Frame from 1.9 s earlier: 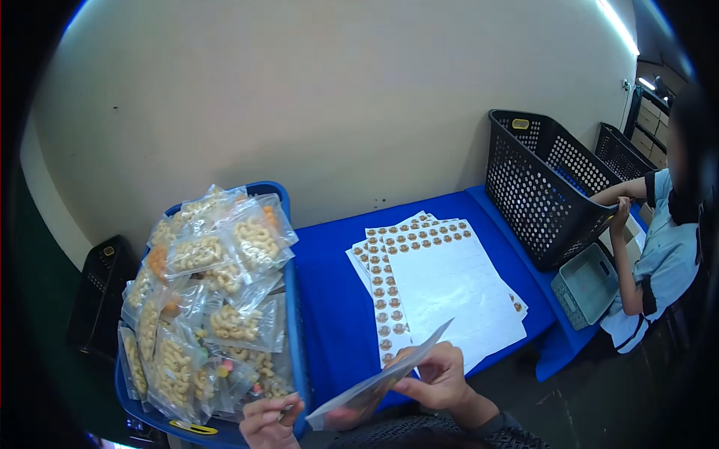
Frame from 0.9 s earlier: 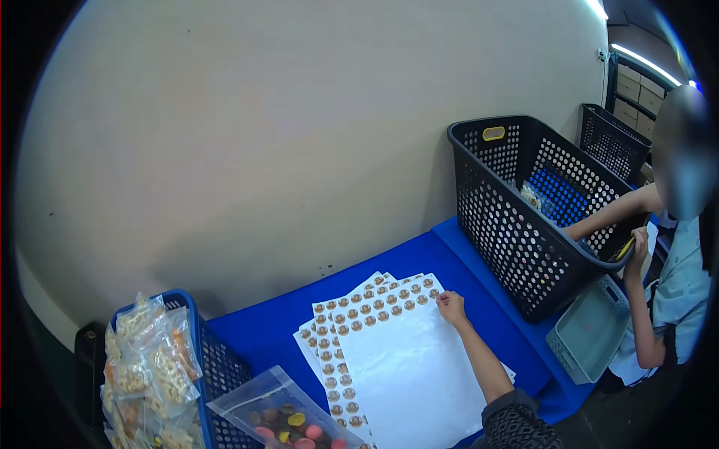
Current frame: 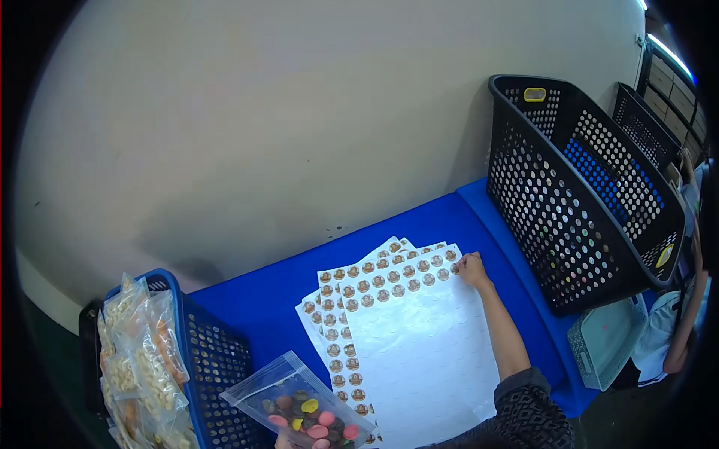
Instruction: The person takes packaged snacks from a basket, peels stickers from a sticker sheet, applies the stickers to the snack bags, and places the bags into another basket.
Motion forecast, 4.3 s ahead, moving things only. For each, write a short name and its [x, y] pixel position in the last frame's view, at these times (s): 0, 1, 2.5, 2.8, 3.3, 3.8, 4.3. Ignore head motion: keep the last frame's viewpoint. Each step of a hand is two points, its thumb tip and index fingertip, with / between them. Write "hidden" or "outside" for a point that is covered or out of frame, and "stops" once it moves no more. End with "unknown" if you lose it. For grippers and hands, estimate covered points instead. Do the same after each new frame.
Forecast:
clear bag of multicolored candies: [301, 409] [285, 439] outside outside outside outside hidden
round brown logo sticker: [455, 268] [455, 267] outside outside outside outside hidden
left hand: [324, 438]/[293, 411] outside/[283, 442] outside outside outside outside unknown
right hand: [459, 264]/[461, 263] [455, 262]/[461, 261] outside outside outside unknown

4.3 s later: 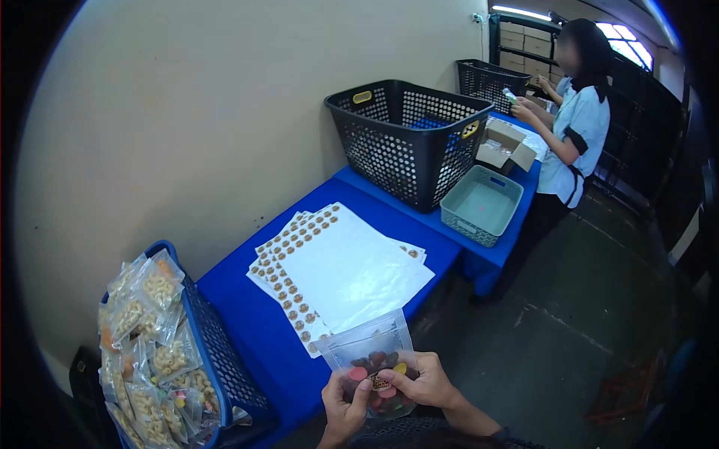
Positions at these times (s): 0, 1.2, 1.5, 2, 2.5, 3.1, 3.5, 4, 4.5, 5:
clear bag of multicolored candies: [372, 365] [579, 289] [578, 274] [552, 210] [513, 193] [491, 176] [496, 158] [484, 165] [487, 156] [462, 86]
round brown logo sticker: [380, 382] [582, 301] [578, 282] [549, 214] hidden hidden hidden [492, 168] [494, 159] [461, 85]
left hand: [367, 379]/[361, 375] [577, 283]/[578, 275] [571, 266]/[569, 264] [542, 205]/[524, 189] [510, 181]/[504, 191] [479, 174]/[477, 175] [483, 162]/[478, 163] [492, 165]/[481, 166] [493, 159]/[485, 160] [489, 172]/[467, 173]
right hand: [380, 379]/[383, 366] [577, 279]/[576, 276] [583, 260]/[584, 257] [560, 201]/[554, 196] [514, 184]/[512, 187] [489, 165]/[487, 163] [502, 153]/[502, 153] [506, 148]/[499, 148] [504, 157]/[496, 158] [475, 95]/[466, 91]

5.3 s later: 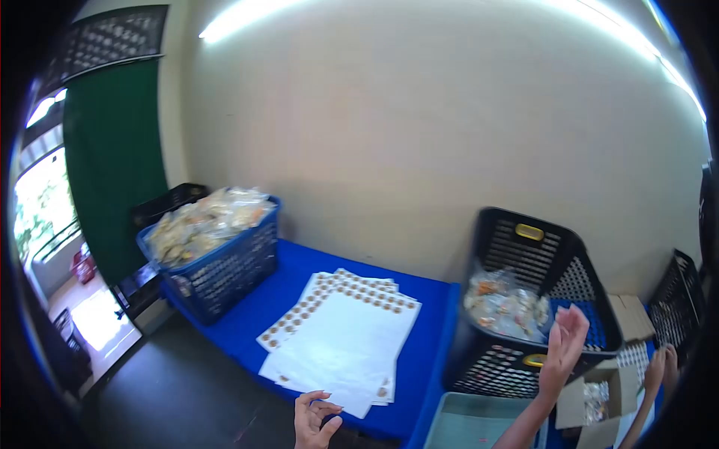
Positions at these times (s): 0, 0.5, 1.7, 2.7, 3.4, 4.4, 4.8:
clear bag of orange snack balls: hidden hidden hidden [191, 216] [157, 212] [224, 282] [253, 270]
left hand: [340, 419]/[321, 393] [174, 401]/[156, 384] [123, 299]/[120, 298] [122, 241]/[129, 235] [135, 238]/[141, 235] [215, 302]/[234, 295] [247, 278]/[254, 276]
right hand: [557, 329]/[572, 308] [274, 377]/[278, 364] [183, 245]/[183, 242] [192, 226]/[194, 226] [147, 222]/[161, 215] [226, 277]/[223, 271] [363, 297]/[367, 296]

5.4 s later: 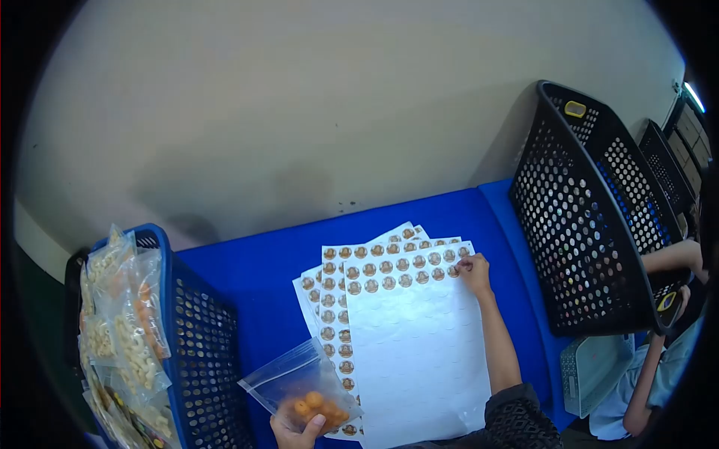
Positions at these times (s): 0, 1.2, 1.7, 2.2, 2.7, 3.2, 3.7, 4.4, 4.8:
clear bag of orange snack balls: [303, 395] [312, 408] outside outside outside outside outside outside outside
round brown logo sticker: [454, 271] [444, 295] outside outside outside outside outside outside outside
left hand: [320, 414]/[307, 401] [336, 431]/[317, 407] outside/[330, 442] outside outside outside outside outside outside
right hand: [458, 268]/[460, 264] [452, 292]/[454, 294] outside outside outside outside outside outside outside

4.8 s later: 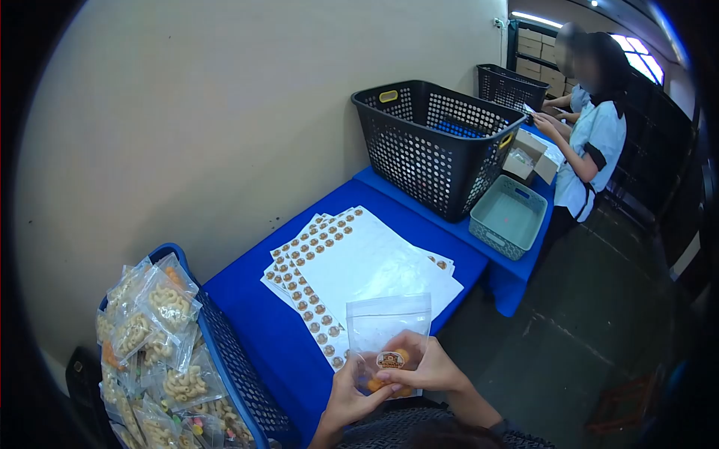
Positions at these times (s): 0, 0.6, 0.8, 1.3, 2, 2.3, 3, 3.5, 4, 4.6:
clear bag of orange snack balls: [389, 346] [423, 375] [423, 400] [524, 388] [599, 334] [605, 315] [577, 242] [547, 217] [529, 189] [515, 188]
round brown logo sticker: [390, 360] [420, 389] [452, 395] [526, 398] [599, 341] [603, 320] hidden hidden [531, 191] hidden
left hand: [399, 384]/[379, 360] [420, 417]/[413, 379] [418, 405]/[415, 374] [524, 375]/[523, 372] [601, 326]/[597, 327] [598, 301]/[596, 293] [575, 232]/[569, 238] [549, 215]/[544, 212] [525, 197]/[512, 193] [521, 194]/[519, 197]
right hand: [383, 372]/[385, 356] [424, 395]/[420, 383] [422, 417]/[429, 400] [538, 371]/[535, 365] [606, 326]/[607, 325] [619, 303]/[618, 305] [578, 235]/[579, 233] [554, 217]/[553, 215] [534, 192]/[533, 195] [528, 189]/[521, 190]

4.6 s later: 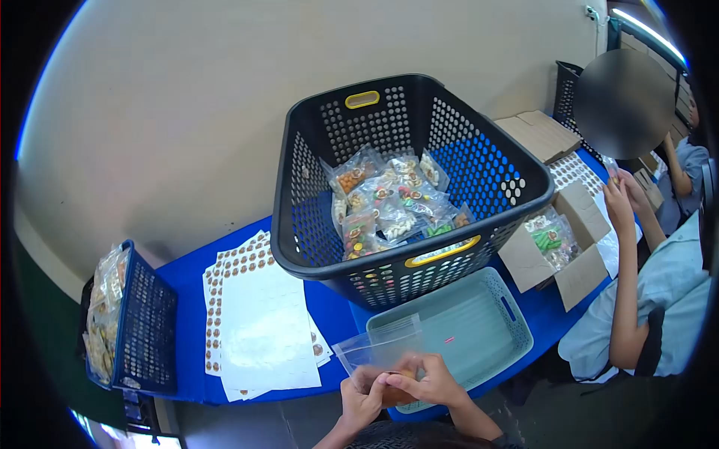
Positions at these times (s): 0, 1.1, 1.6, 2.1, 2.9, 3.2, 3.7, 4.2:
clear bag of orange snack balls: [384, 357] [328, 149] hidden hidden hidden hidden hidden hidden
left hand: [384, 374]/[384, 373] [295, 412]/[284, 387] [201, 441]/[194, 428] outside [134, 410]/[131, 403] [118, 389]/[109, 382] [109, 356]/[112, 350] [104, 354]/[98, 344]
right hand: [390, 380]/[398, 364] [423, 348]/[418, 230] [230, 424]/[206, 359] [173, 432]/[159, 398] [139, 371]/[138, 346] [137, 355]/[137, 331] [147, 344]/[153, 316] [152, 352]/[160, 325]

